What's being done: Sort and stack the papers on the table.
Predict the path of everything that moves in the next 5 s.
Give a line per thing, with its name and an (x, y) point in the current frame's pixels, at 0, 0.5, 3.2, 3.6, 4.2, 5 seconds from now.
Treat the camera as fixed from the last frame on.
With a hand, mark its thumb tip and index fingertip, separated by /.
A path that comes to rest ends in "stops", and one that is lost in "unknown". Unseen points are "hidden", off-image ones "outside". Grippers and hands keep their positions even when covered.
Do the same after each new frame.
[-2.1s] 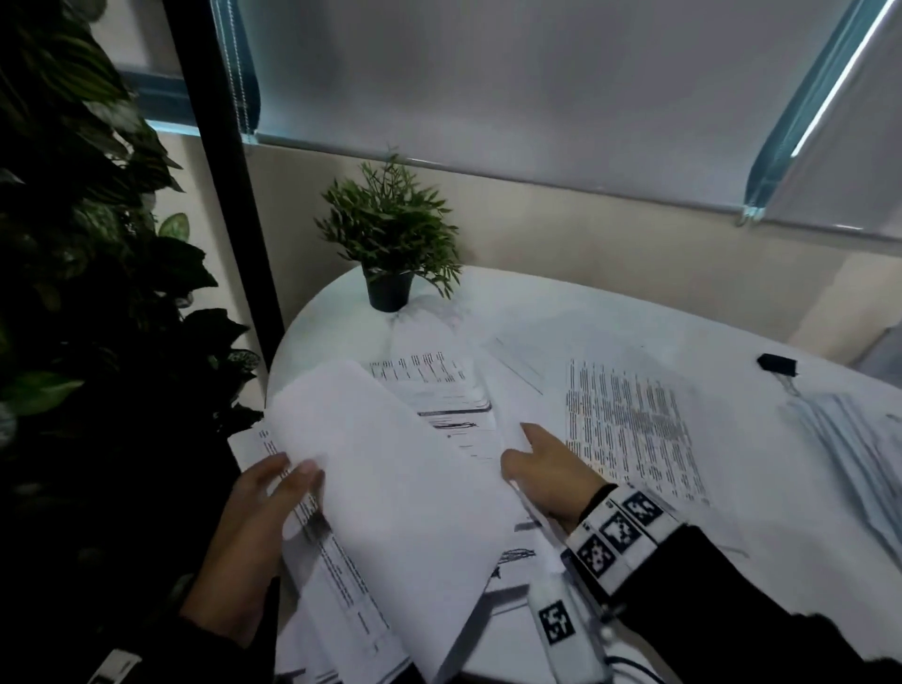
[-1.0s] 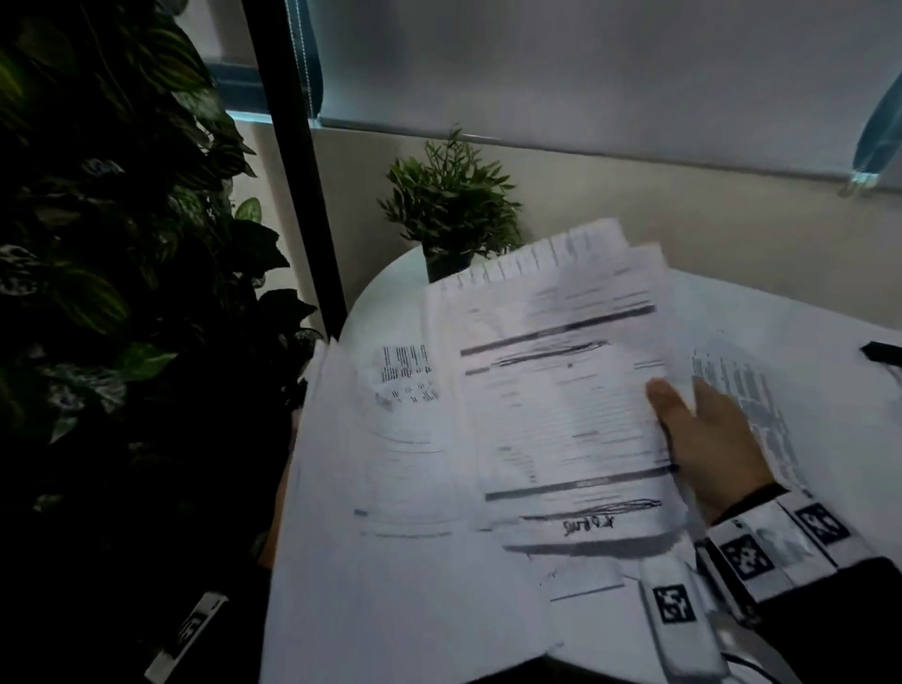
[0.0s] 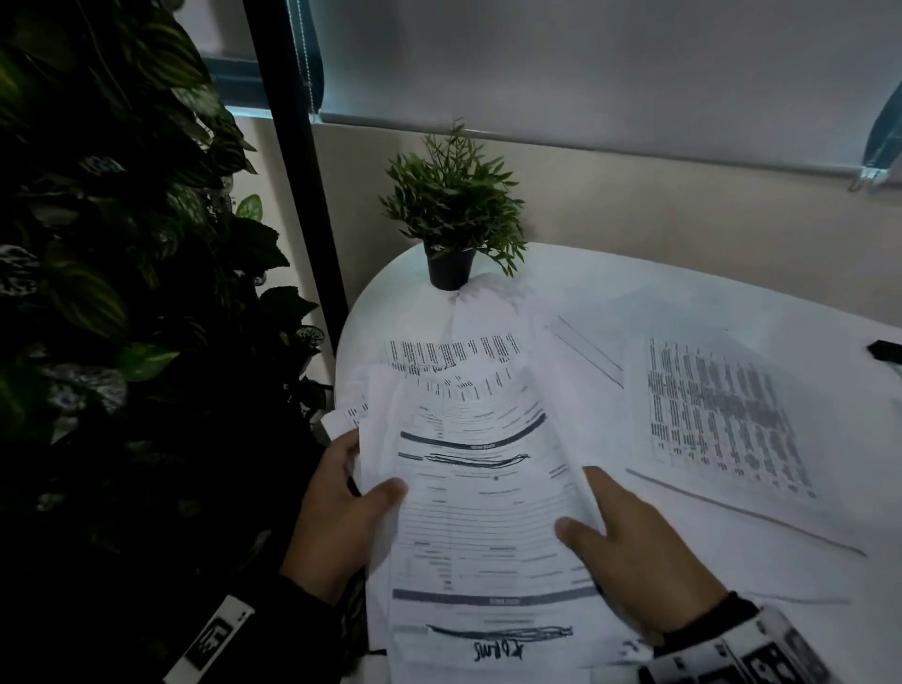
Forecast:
stack of papers labeled FORMS: (479, 522) (569, 294) hidden outside stops
printed table sheet: (726, 416) (726, 416) (726, 416) (726, 416) (719, 406) (412, 450)
printed table sheet: (691, 543) (691, 543) (691, 543) (691, 543) (691, 543) (624, 489)
left hand: (397, 478)/(378, 428) (356, 348)/(329, 260) unknown
right hand: (552, 514)/(545, 476) (675, 390)/(763, 272) unknown

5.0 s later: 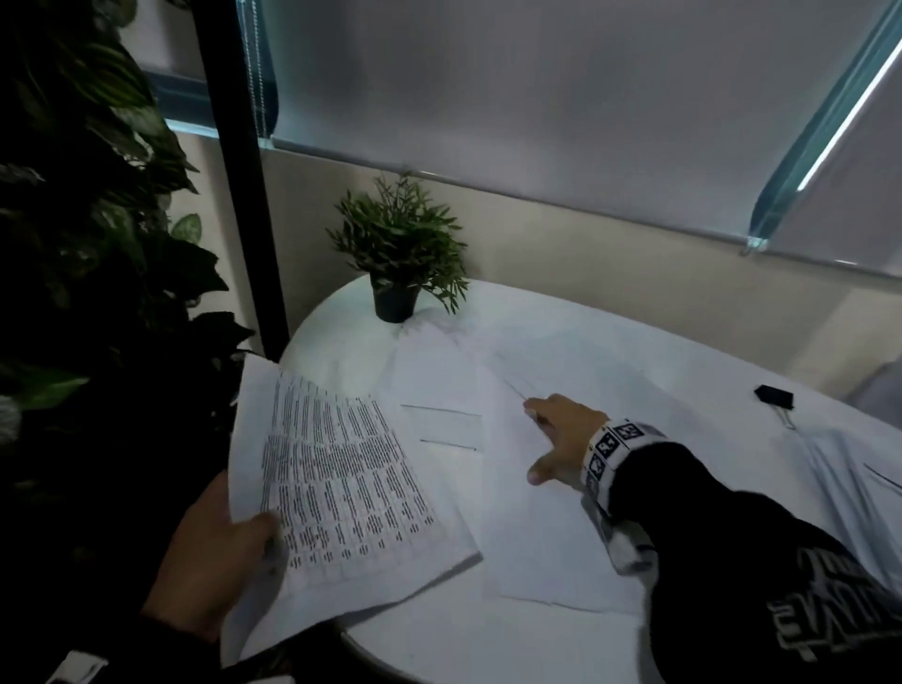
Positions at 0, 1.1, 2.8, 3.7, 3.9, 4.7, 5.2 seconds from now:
printed table sheet: (345, 487) (300, 349) (304, 397) hidden hidden hidden hidden
printed table sheet: (550, 522) (378, 465) (362, 514) (477, 581) (455, 574) (438, 570) (448, 626)
sheet with blue and gray bars: hidden hidden (553, 391) (368, 497) (353, 499) (348, 491) hidden
printed table sheet: (437, 369) (437, 369) (437, 369) (437, 369) (437, 369) (482, 333) (390, 498)
left hand: (274, 519)/(279, 469) (303, 487)/(293, 449) (299, 491)/(305, 450) (279, 515)/(283, 486) (252, 515)/(212, 443) (261, 523)/(284, 473) (288, 450)/(302, 447)
right hand: (524, 478)/(527, 410) (459, 377)/(459, 368) (513, 426)/(515, 422) (505, 436)/(493, 397) (540, 468)/(504, 398) (545, 355)/(544, 351) (467, 506)/(464, 475)

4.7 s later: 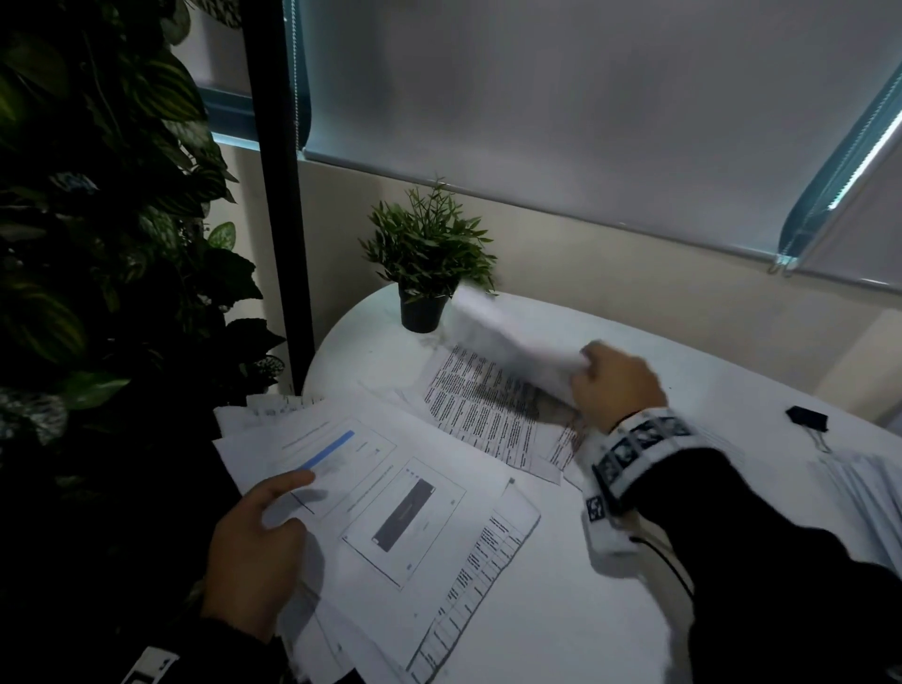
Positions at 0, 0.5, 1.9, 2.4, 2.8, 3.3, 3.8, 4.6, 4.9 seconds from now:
printed table sheet: (472, 585) (484, 645) hidden hidden hidden hidden hidden hidden hidden
printed table sheet: (514, 346) (422, 509) (385, 452) (396, 534) (395, 559) hidden hidden (404, 552) hidden
sheet with text paragraphs: (682, 430) (682, 430) (682, 430) (693, 452) (486, 427) (410, 524) (424, 537) (490, 519) (458, 495)
left hand: (295, 529)/(318, 480) (325, 457)/(336, 455) (299, 427)/(273, 381) (321, 499)/(288, 412) (336, 462)/(374, 472) (308, 466)/(353, 488) (329, 456)/(376, 481) (365, 473)/(380, 480) (395, 515)/(389, 477)
right hand: (579, 370)/(577, 366) (501, 520)/(495, 489) (561, 456)/(559, 391) (629, 504)/(623, 459) (523, 509)/(475, 471) (463, 646)/(416, 614) outside/(406, 615) (505, 491)/(512, 529) (386, 569)/(381, 548)

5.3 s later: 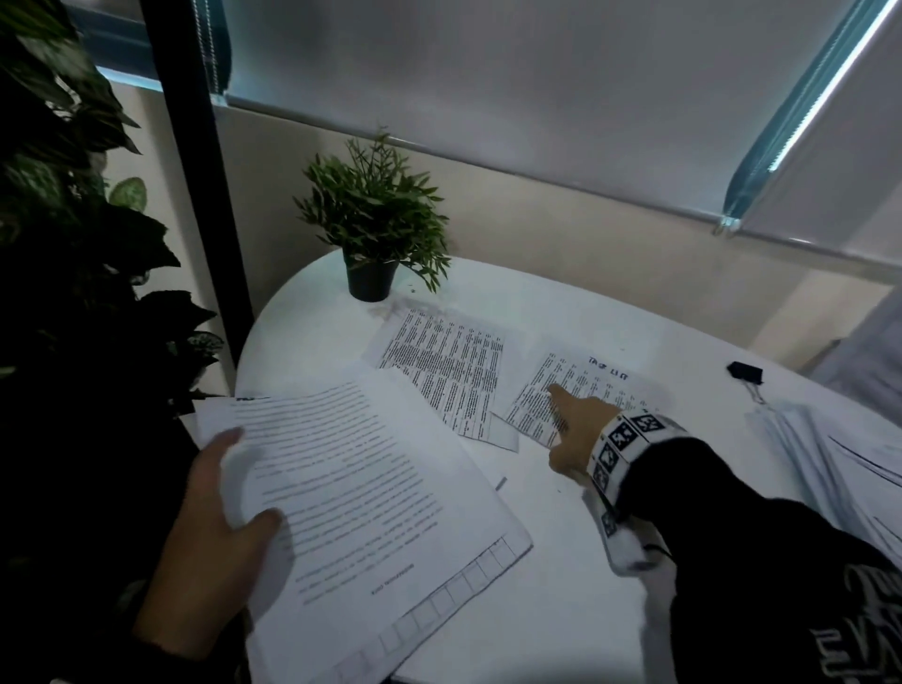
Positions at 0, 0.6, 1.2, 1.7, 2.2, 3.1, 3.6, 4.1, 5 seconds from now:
sheet with text paragraphs: (359, 508) (349, 510) (254, 430) hidden hidden hidden hidden hidden hidden
sheet labeled TASK LIST: (585, 395) (601, 408) (380, 498) (367, 511) hidden hidden hidden hidden hidden
printed table sheet: (444, 369) (444, 369) (444, 369) (468, 375) (370, 489) (421, 473) (443, 449) hidden hidden
left hand: (280, 505)/(257, 424) (283, 510)/(299, 468) (297, 510)/(275, 466) (259, 515)/(295, 469) (280, 445)/(308, 446) (316, 446)/(300, 396) (342, 466)/(352, 430) unknown
right hand: (560, 458)/(550, 384) (519, 431)/(545, 423) (317, 597)/(322, 564) (511, 409)/(529, 400) (475, 481)/(467, 477) (523, 464)/(540, 396) (511, 481)/(513, 441) unknown

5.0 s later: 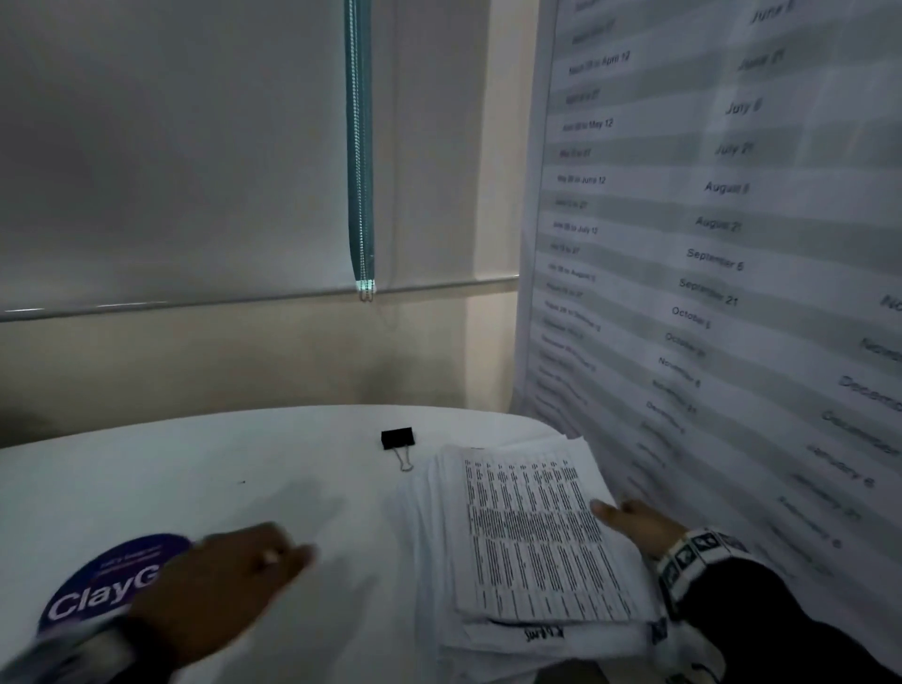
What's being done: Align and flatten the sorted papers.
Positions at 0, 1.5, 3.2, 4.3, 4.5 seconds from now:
thick stack of papers: (444, 592) outside outside outside outside

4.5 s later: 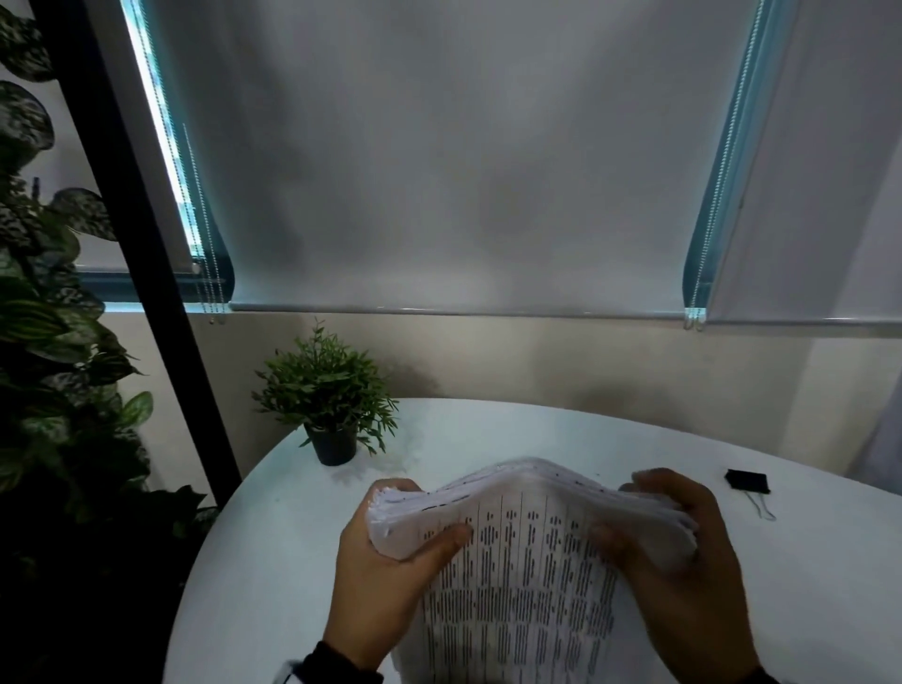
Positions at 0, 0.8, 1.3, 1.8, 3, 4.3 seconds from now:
thick stack of papers: (524, 571) (532, 573) (546, 560) (532, 573) (540, 571) (548, 569)
printed table sheet: (519, 592) (526, 602) (424, 636) (460, 637) (536, 600) (543, 604)
left hand: (478, 547)/(432, 502) (470, 580)/(444, 506) (465, 637)/(438, 522) (469, 604)/(445, 518) (494, 523)/(461, 486) (490, 582)/(440, 476)
right hand: (581, 547)/(632, 491) (604, 565)/(635, 510) unknown

